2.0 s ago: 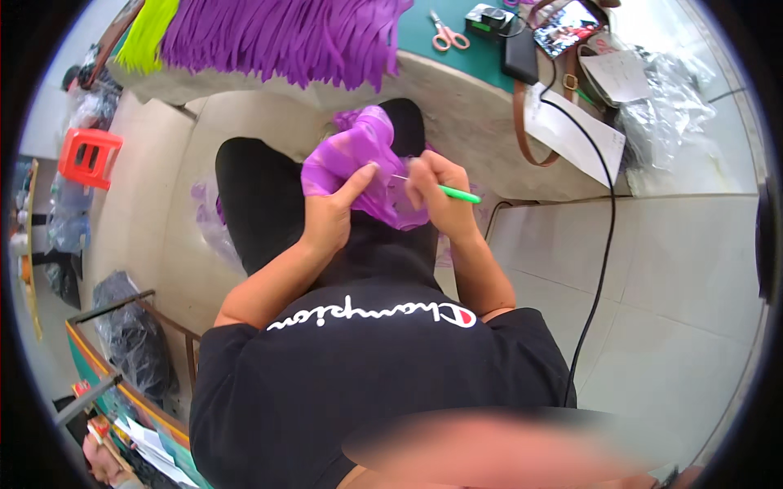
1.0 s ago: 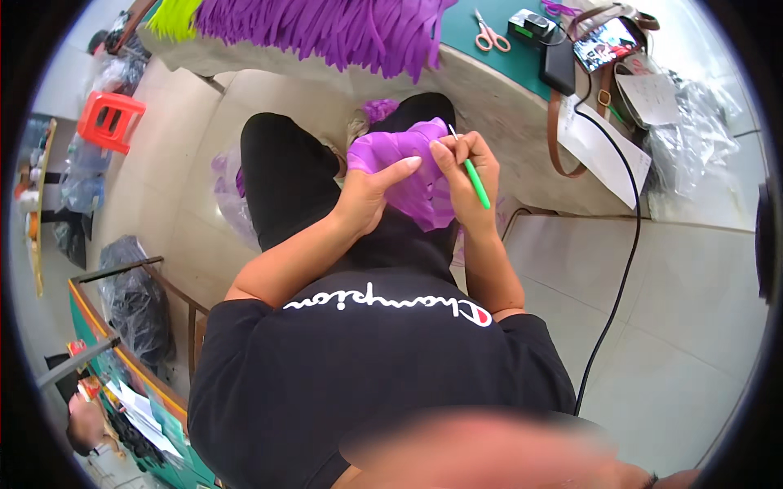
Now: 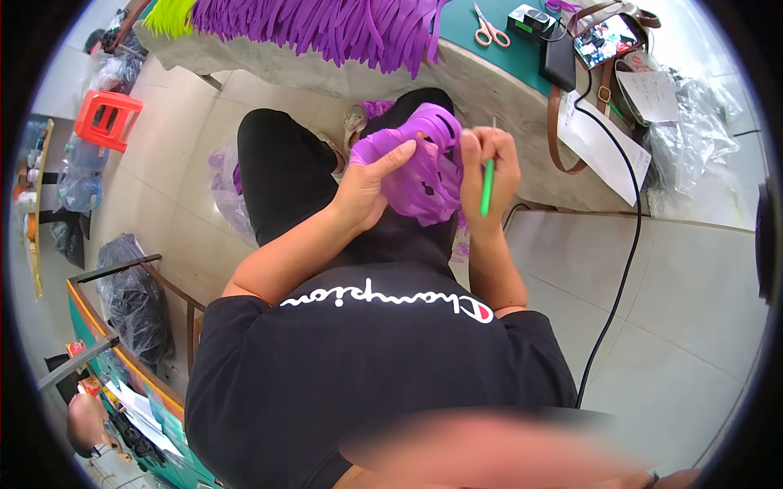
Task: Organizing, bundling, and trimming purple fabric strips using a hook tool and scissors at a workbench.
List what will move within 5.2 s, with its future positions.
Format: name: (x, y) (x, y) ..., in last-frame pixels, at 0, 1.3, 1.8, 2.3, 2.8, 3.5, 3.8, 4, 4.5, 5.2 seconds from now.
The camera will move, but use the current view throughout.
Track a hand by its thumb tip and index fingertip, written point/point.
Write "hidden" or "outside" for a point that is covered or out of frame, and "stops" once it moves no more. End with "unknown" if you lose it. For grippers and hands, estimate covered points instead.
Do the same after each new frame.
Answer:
bunch of purple fabric strips: (412, 165) (368, 125) (401, 135) (407, 144) (395, 141) (394, 140) (391, 140) (389, 136) (392, 140) (403, 142)
green-handled hook tool: (488, 177) (560, 240) (512, 182) (524, 182) (484, 154) (489, 159) (468, 182) (468, 177) (481, 186) (502, 192)
left hand: (415, 144)/(423, 139) (320, 96)/(334, 79) (384, 164)/(401, 121) (412, 142)/(421, 125) (413, 153)/(415, 132) (409, 145)/(410, 123) (394, 136)/(405, 123) (406, 142)/(418, 129) (401, 137)/(412, 127) (391, 128)/(405, 120)
right hand: (464, 136)/(482, 157) (553, 222)/(554, 222) (502, 163)/(511, 177) (494, 154)/(491, 155) (440, 146)/(443, 144) (456, 143)/(444, 146) (451, 151)/(443, 158) (423, 154)/(443, 166) (446, 154)/(466, 172) (474, 165)/(490, 181)

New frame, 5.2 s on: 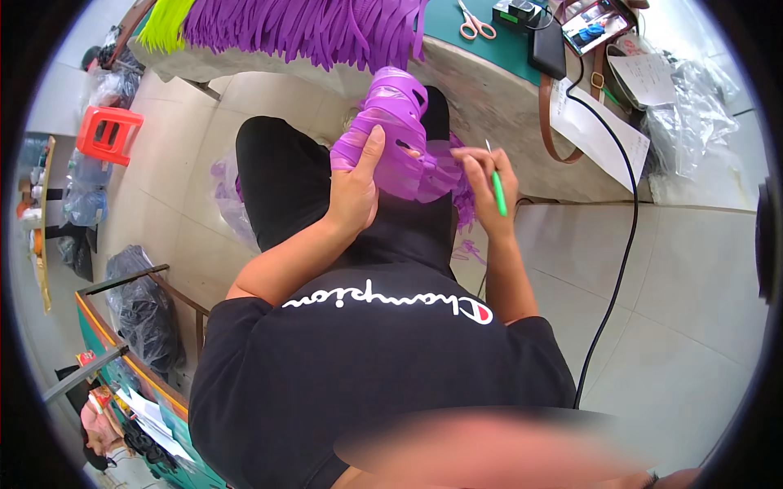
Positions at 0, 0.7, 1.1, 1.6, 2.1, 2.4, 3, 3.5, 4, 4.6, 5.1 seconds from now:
bunch of purple fabric strips: (391, 141) (379, 140) (378, 143) (375, 144) (384, 143) (387, 148) (398, 149) (402, 153) (395, 151) stops
green-handled hook tool: (497, 186) (461, 175) (478, 178) (459, 194) (495, 157) (471, 168) (492, 160) (477, 162) (476, 163) (516, 141) (477, 23)
left hand: (378, 128)/(393, 118) (407, 154)/(397, 140) (408, 156)/(399, 138) (404, 155)/(395, 137) (408, 161)/(398, 138) (411, 164)/(403, 137) (399, 163)/(403, 140) (413, 163)/(415, 140) (408, 145)/(414, 135) (402, 147)/(406, 139) (390, 157)/(393, 162)
right hand: (468, 160)/(485, 175) (423, 150)/(450, 159) (440, 164)/(443, 158) (425, 175)/(431, 166) (467, 147)/(455, 149) (432, 149)/(450, 149) (450, 142)/(473, 146) (437, 137)/(459, 146) (428, 141)/(458, 146) (483, 93)/(474, 103) (468, 22)/(486, 12)

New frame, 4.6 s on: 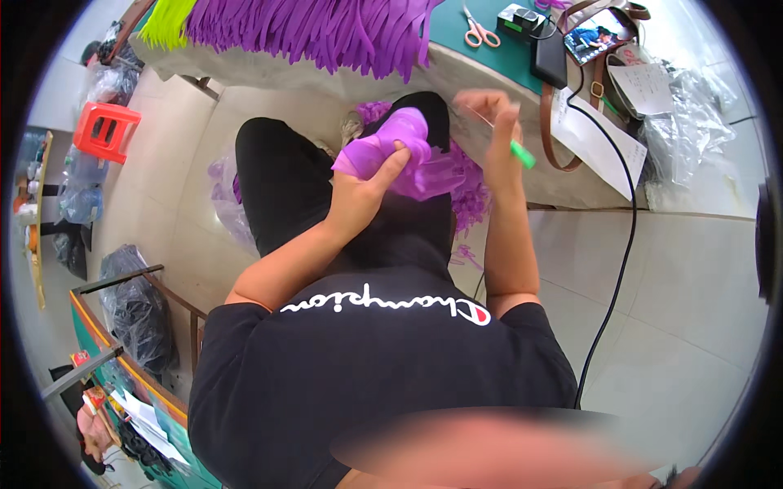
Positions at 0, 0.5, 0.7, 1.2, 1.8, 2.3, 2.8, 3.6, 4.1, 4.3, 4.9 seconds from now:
bunch of purple fabric strips: (391, 155) (392, 159) (395, 156) (393, 162) (394, 161) (395, 162) (399, 161) (387, 154) (388, 149) (393, 151) (342, 138)
green-handled hook tool: (516, 149) (478, 30) (470, 30) (507, 123) (494, 197) (492, 194) (509, 184) (522, 193) (550, 202) (505, 176) (577, 199)
pink-handled scissors: (477, 31) (472, 22) (470, 24) (475, 118) (455, 203) (452, 201) (481, 193) (500, 172) (535, 207) (491, 176) (562, 201)
left hand: (404, 154)/(409, 145) (393, 163)/(396, 169) (407, 162)/(414, 158) (401, 167)/(400, 169) (415, 176)/(411, 176) (415, 180)/(411, 177) (416, 178)/(411, 173) (366, 132)/(399, 135) (393, 147)/(399, 127) (414, 173)/(409, 127) (332, 119)/(306, 77)
right hand: (486, 102)/(475, 110) (469, 30)/(487, 20) (470, 37)/(483, 32) (475, 132)/(467, 131) (467, 233)/(460, 224) (460, 227)/(454, 216) (473, 210)/(466, 196) (471, 195)/(489, 174) (518, 205)/(521, 202) (469, 172)/(477, 163) (570, 197)/(568, 194)

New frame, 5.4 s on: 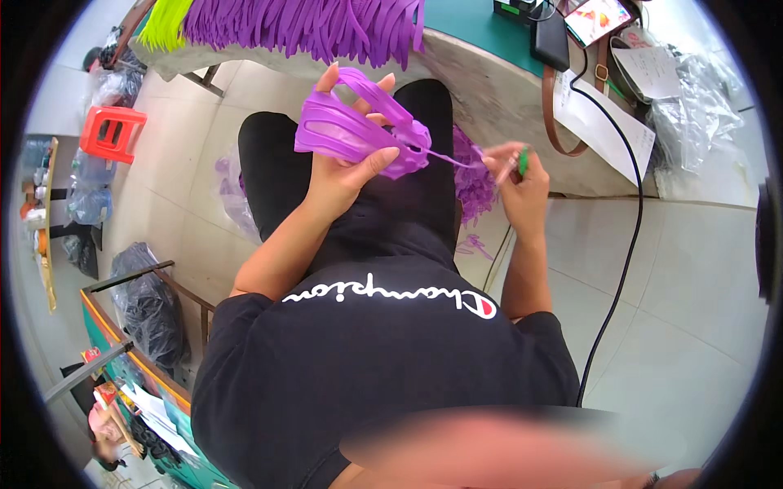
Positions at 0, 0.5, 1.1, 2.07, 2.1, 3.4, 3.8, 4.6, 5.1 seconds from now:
bunch of purple fabric strips: (361, 126) (380, 142) (388, 146) (399, 166) (401, 162) (334, 99) (426, 146) (316, 143) (308, 134)
green-handled hook tool: (522, 163) (475, 170) (473, 161) (540, 132) (543, 127) (457, 86) (553, 140) (479, 151) (429, 120)
pink-handled scissors: (508, 165) (469, 163) (470, 149) (529, 123) (528, 114) (461, 16) stops
left hand: (398, 149)/(338, 67) (366, 131)/(379, 83) (421, 175)/(368, 99) (411, 150)/(419, 111) (405, 138)/(415, 109) (273, 71)/(287, 44) (322, 112)/(359, 116) (331, 140)/(347, 128) (351, 142)/(354, 116)
right hand: (491, 162)/(503, 152) (423, 161)/(444, 155) (423, 149)/(455, 151) (530, 123)/(533, 113) (528, 123)/(532, 112) (443, 108)/(426, 85) (530, 154)/(523, 138) (471, 161)/(467, 149) (413, 119)/(410, 121)

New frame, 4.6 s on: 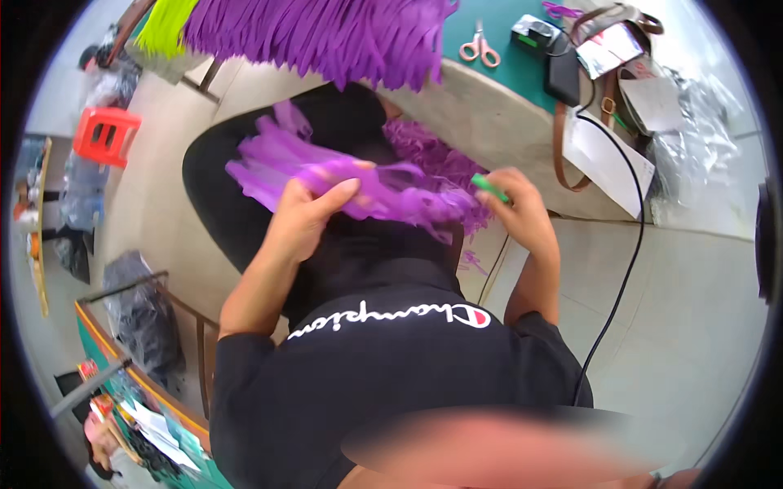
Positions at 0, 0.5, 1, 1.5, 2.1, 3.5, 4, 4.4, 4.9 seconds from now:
bunch of purple fabric strips: (336, 181) (328, 171) (340, 167) (393, 195) (353, 178) (358, 171) (358, 171) (340, 157) (256, 149)
green-handled hook tool: (492, 188) (456, 169) (463, 192) (481, 205) (484, 202) (451, 208) (450, 203) (526, 203) (498, 196)
left hand: (353, 180)/(368, 166) (375, 184)/(376, 154) (361, 171)/(381, 148) (371, 179)/(374, 161) (381, 202)/(382, 177) (390, 204)/(390, 182) (394, 205)/(396, 185) (346, 194)/(342, 166) (177, 192)/(198, 134)
right hand: (484, 197)/(480, 185) (442, 168)/(436, 167) (414, 177)/(427, 169) (437, 179)/(448, 177) (441, 197)/(431, 182) (414, 187)/(430, 194) (406, 182)/(434, 187) (502, 179)/(515, 188) (479, 185)/(493, 193)

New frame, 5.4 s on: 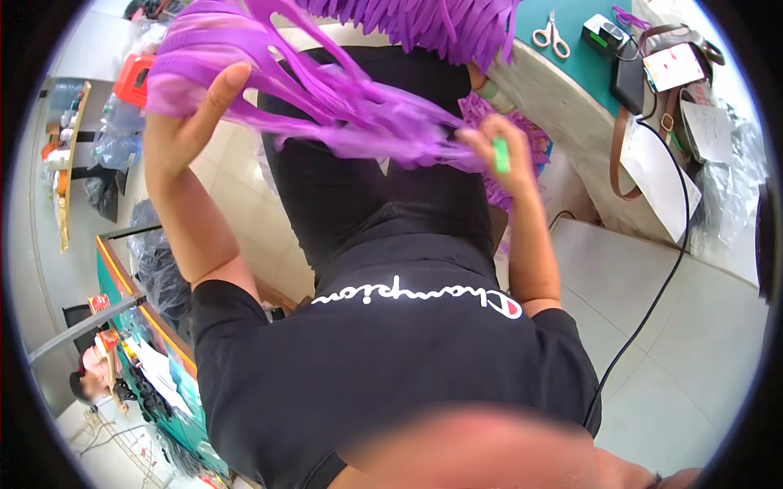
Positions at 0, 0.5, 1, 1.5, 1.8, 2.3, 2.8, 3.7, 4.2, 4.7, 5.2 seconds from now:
bunch of purple fabric strips: (294, 86) (317, 65) (487, 135) (470, 179) (456, 185) (448, 170) (406, 147) (436, 170) (440, 169) (423, 162) (432, 159)
green-handled hook tool: (500, 154) (558, 180) (581, 161) (577, 193) (632, 230) (663, 111) (662, 244) (688, 104) (591, 236) (519, 144) (525, 156)
left hand: (230, 60)/(234, 52) (319, 72)/(323, 50) (452, 172)/(473, 142) (441, 142)/(473, 158) (444, 150)/(475, 160) (441, 168)/(464, 156) (386, 125)/(381, 98) (429, 162)/(434, 136) (451, 154)/(450, 128) (437, 141)/(434, 124) (447, 146)/(443, 127)
right hand: (464, 134)/(492, 142) (531, 176)/(560, 179) (527, 112)/(575, 140) (548, 167)/(560, 157) (632, 206)/(636, 218) (659, 91)/(672, 94) (681, 221)/(664, 211) (691, 86)/(696, 79) (585, 207)/(578, 205) (485, 138)/(484, 138) (493, 143)/(494, 140)

